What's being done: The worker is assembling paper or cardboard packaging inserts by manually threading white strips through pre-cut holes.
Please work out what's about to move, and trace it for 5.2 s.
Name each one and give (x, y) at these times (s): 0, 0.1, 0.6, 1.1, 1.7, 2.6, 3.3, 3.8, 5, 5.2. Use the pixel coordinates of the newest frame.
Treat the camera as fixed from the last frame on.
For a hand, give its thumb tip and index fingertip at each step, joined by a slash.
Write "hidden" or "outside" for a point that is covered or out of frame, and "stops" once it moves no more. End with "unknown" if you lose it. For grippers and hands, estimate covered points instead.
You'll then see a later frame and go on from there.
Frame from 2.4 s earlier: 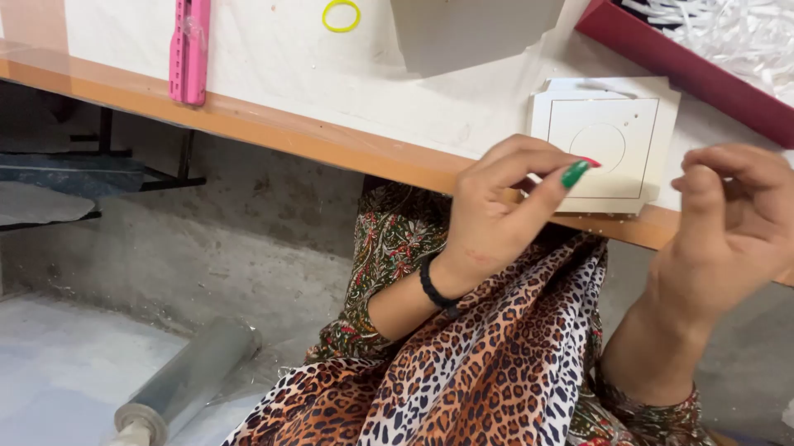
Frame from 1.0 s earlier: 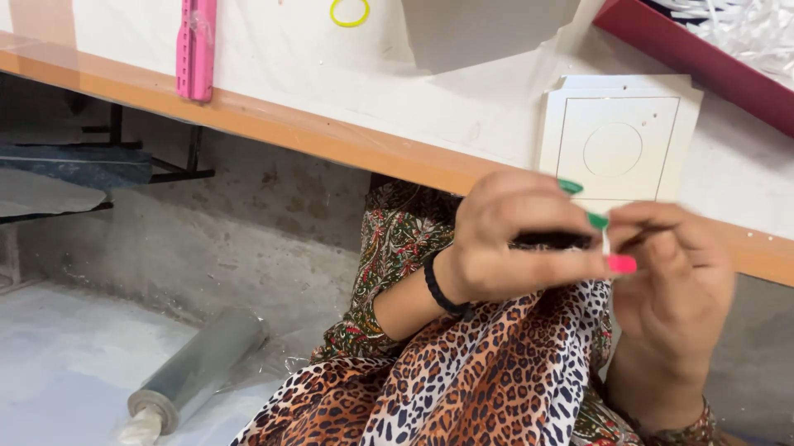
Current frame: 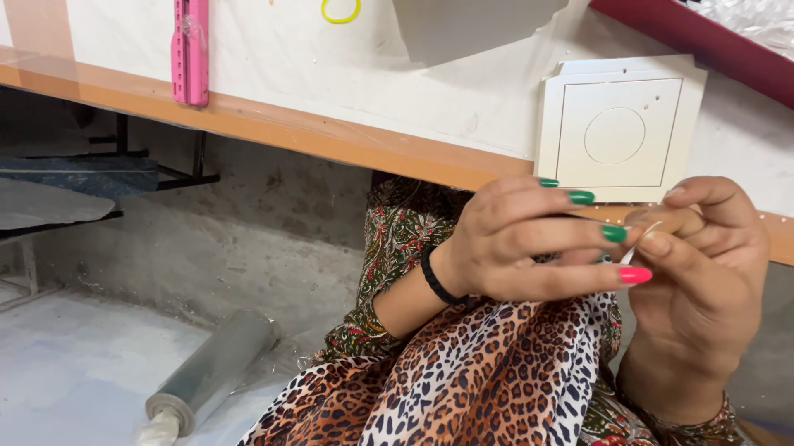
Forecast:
cream die-cut card: (618, 134) (618, 134) (618, 134) (618, 134) (618, 134) (669, 178) (687, 196) (721, 203) (662, 136) (655, 143)
thin white strip: (636, 245) (642, 234) hidden hidden hidden hidden hidden (697, 222) (686, 245) (671, 247)
left hand: (586, 236)/(626, 273) (606, 260)/(639, 272) (620, 260)/(624, 246) (595, 247)/(607, 233) (583, 210)/(598, 171) (580, 159)/(615, 129) (618, 235)/(624, 220) (599, 233)/(634, 220) (672, 267)/(678, 231) (656, 243)/(653, 227)
right hand: (660, 236)/(674, 203) (659, 235)/(676, 212) (639, 241)/(697, 242) (629, 270)/(651, 227) (641, 182)/(658, 179) (739, 173)/(741, 179) (630, 242)/(647, 232) (712, 231)/(704, 231) (691, 248)/(673, 234) (681, 258)/(666, 244)

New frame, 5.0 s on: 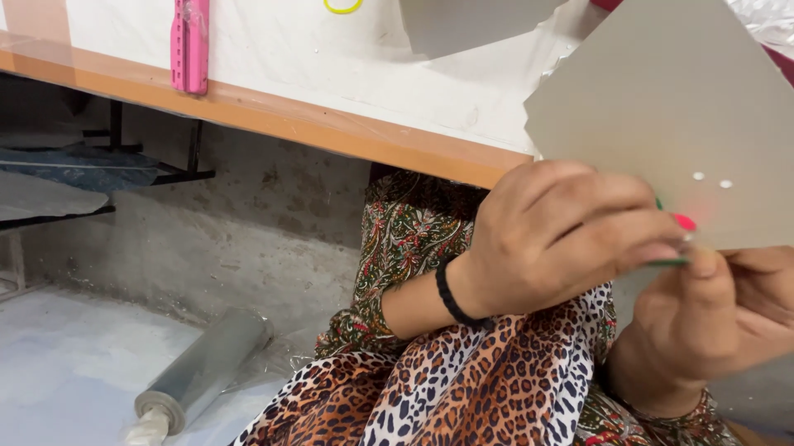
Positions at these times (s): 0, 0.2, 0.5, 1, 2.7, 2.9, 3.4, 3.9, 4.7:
cream die-cut card: (664, 130) (657, 137) (713, 169) (657, 155) (539, 7) stops
thin white strip: (689, 238) (674, 241) (658, 253) (667, 244) outside hidden hidden hidden hidden
left hand: (674, 262)/(680, 225) (657, 238)/(654, 221) (639, 244)/(621, 223) (638, 240)/(622, 220) (571, 200)/(562, 181) (569, 193)/(561, 177) (586, 196)/(580, 178) (632, 179)/(661, 174) (641, 248)/(651, 229)
right hand: (691, 243)/(673, 229) (682, 253)/(666, 239) (683, 262)/(669, 249) (666, 261)/(663, 245) (703, 8)/outside (712, 3)/(716, 8) outside outside (648, 237)/(666, 217)

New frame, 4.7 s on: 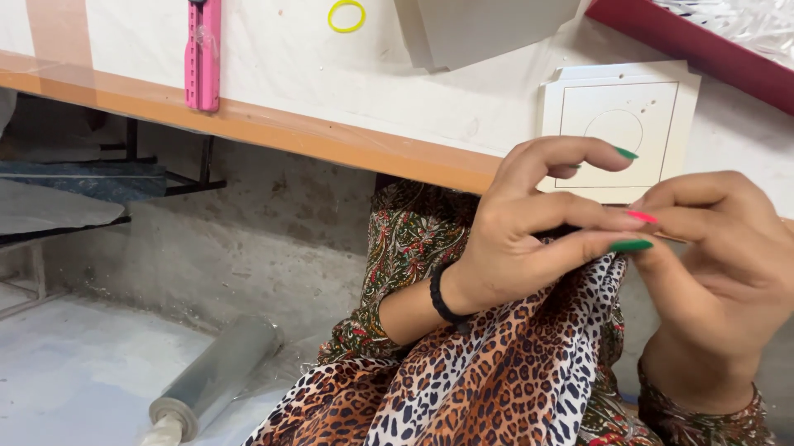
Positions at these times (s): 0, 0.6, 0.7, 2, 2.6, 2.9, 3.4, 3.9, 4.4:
cream die-cut card: (496, 25) (496, 25) (496, 25) (496, 25) (502, 31) (529, 9) (495, 42) stops
cream die-cut card: (617, 133) (617, 133) (617, 133) (617, 133) (599, 139) (609, 143) (600, 137) (645, 164) (679, 175)
thin white strip: hidden hidden hidden hidden hidden hidden hidden (713, 177) (641, 211)
left hand: (617, 246)/(623, 227) (595, 229)/(599, 220) (592, 227)/(598, 214) (585, 210)/(589, 204) (521, 117)/(518, 96) (504, 63)/(512, 32) (506, 77)/(517, 54) (594, 129)/(627, 91) (617, 220)/(625, 203)
right hand: (624, 235)/(641, 217) (588, 229)/(617, 202) (581, 229)/(617, 198) (597, 206)/(607, 197) (633, 96)/(630, 95) (648, 92)/(653, 89) (645, 89)/(652, 76) (702, 179)/(719, 164) (642, 212)/(654, 206)

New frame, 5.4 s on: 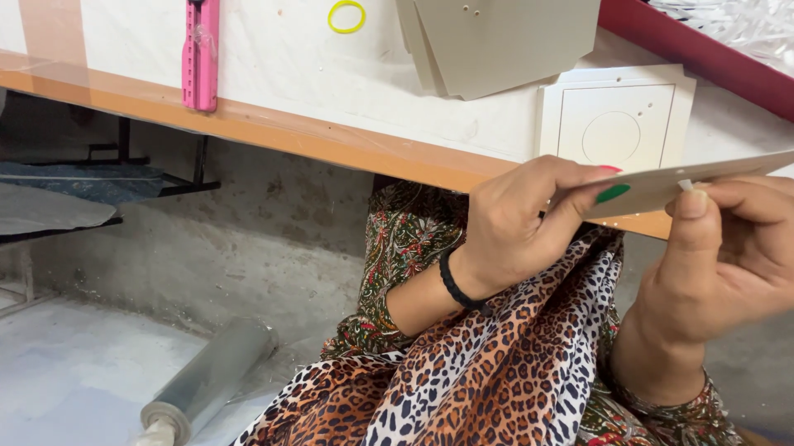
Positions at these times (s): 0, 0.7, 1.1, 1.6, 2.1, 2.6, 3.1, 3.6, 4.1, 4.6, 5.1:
cream die-cut card: (670, 183) (691, 197) (666, 137) (660, 131) (697, 161) (665, 154) (620, 150) (561, 59) outside outside (485, 15)
thin white strip: (686, 186) (696, 204) (702, 215) (681, 224) (652, 237) (660, 239) (649, 243) (570, 104) outside stops
left hand: (596, 183)/(597, 173) (598, 217)/(615, 204) (629, 231)/(643, 225) (686, 230)/(681, 200) (641, 229)/(618, 222) (644, 239)/(624, 223) (633, 234)/(608, 222) (503, 172)/(502, 150) outside outside (490, 17)/outside
right hand: (690, 201)/(696, 205) (719, 205)/(705, 209) (725, 227)/(702, 226) (707, 237)/(683, 224) (685, 259)/(675, 248) (661, 258)/(665, 249) (645, 243)/(669, 251) (640, 67)/(650, 65) outside outside outside

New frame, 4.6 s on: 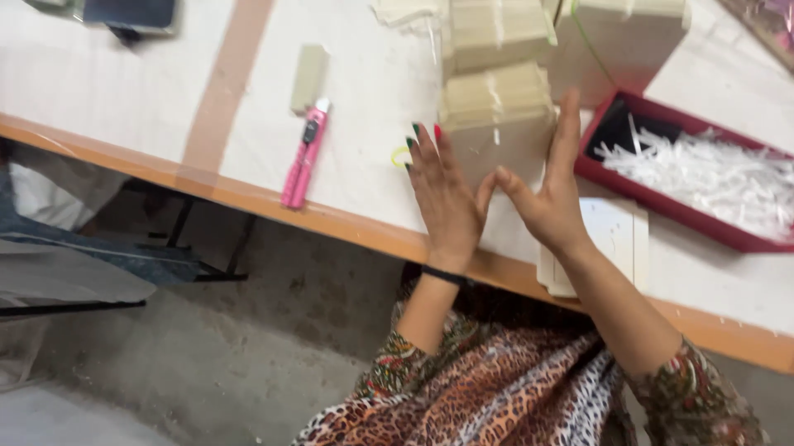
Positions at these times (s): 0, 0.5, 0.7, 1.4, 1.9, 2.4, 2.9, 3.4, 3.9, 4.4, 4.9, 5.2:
cream die-cut card: (500, 155) (496, 181) stops
cream die-cut card: (604, 242) (604, 242) (604, 242) (604, 242) (604, 242) (604, 242) (604, 242) (604, 242) (604, 242) (604, 242) (581, 258) (600, 262)
thin white strip: hidden hidden hidden (667, 163) (620, 279) (602, 305) hidden hidden hidden hidden hidden (665, 293)
left hand: (496, 171)/(435, 127) (495, 183)/(442, 144) (484, 186)/(446, 158) (527, 249)/(530, 230) (603, 296)/(628, 304) (589, 327)/(616, 343) (603, 330)/(605, 287) (587, 324)/(591, 320) (589, 326)/(592, 320) (568, 284)/(556, 248) (581, 258)/(556, 204) (584, 266)/(592, 236)
right hand: (498, 171)/(574, 95) (650, 178)/(651, 165) (653, 171)/(655, 167) (691, 185)/(716, 153) (634, 276)/(630, 242) (623, 321)/(600, 321) (605, 320)/(599, 311) (588, 333)/(592, 320) (594, 327)/(594, 308) (596, 261)/(604, 265) (614, 240)/(618, 234) (652, 288)/(663, 286)

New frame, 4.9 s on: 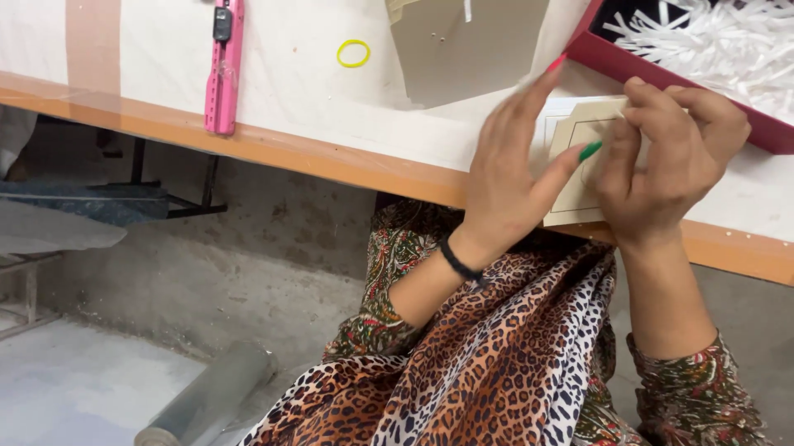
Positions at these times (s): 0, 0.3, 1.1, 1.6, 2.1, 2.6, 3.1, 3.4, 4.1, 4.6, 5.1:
cream die-cut card: (593, 161) (634, 180) (654, 161) (672, 161) (692, 164) (712, 156) (694, 153) (684, 148) (652, 131) (656, 127) (643, 111)
thin white strip: hidden (685, 183) (638, 193) (651, 194) (665, 195) hidden hidden hidden (674, 202) (677, 206) (671, 199)
left hand: (581, 147)/(552, 73) (584, 157)/(599, 115) (577, 172)/(600, 156) (612, 201)/(617, 183) (601, 200)/(610, 183) (609, 220)/(635, 206) (610, 228)/(641, 218) (608, 219)/(635, 212) (627, 242)/(660, 234) (628, 248)/(669, 241) (625, 242)/(650, 235)
right hand: (625, 118)/(631, 110) (670, 179)/(683, 174) (635, 198)/(647, 195) (609, 211)/(638, 190) (677, 198)/(680, 208) (684, 206)/(686, 213) (685, 200)/(682, 209) (671, 203)/(680, 203) (682, 194)/(676, 204) (687, 208)/(666, 210) (679, 226)/(670, 217)

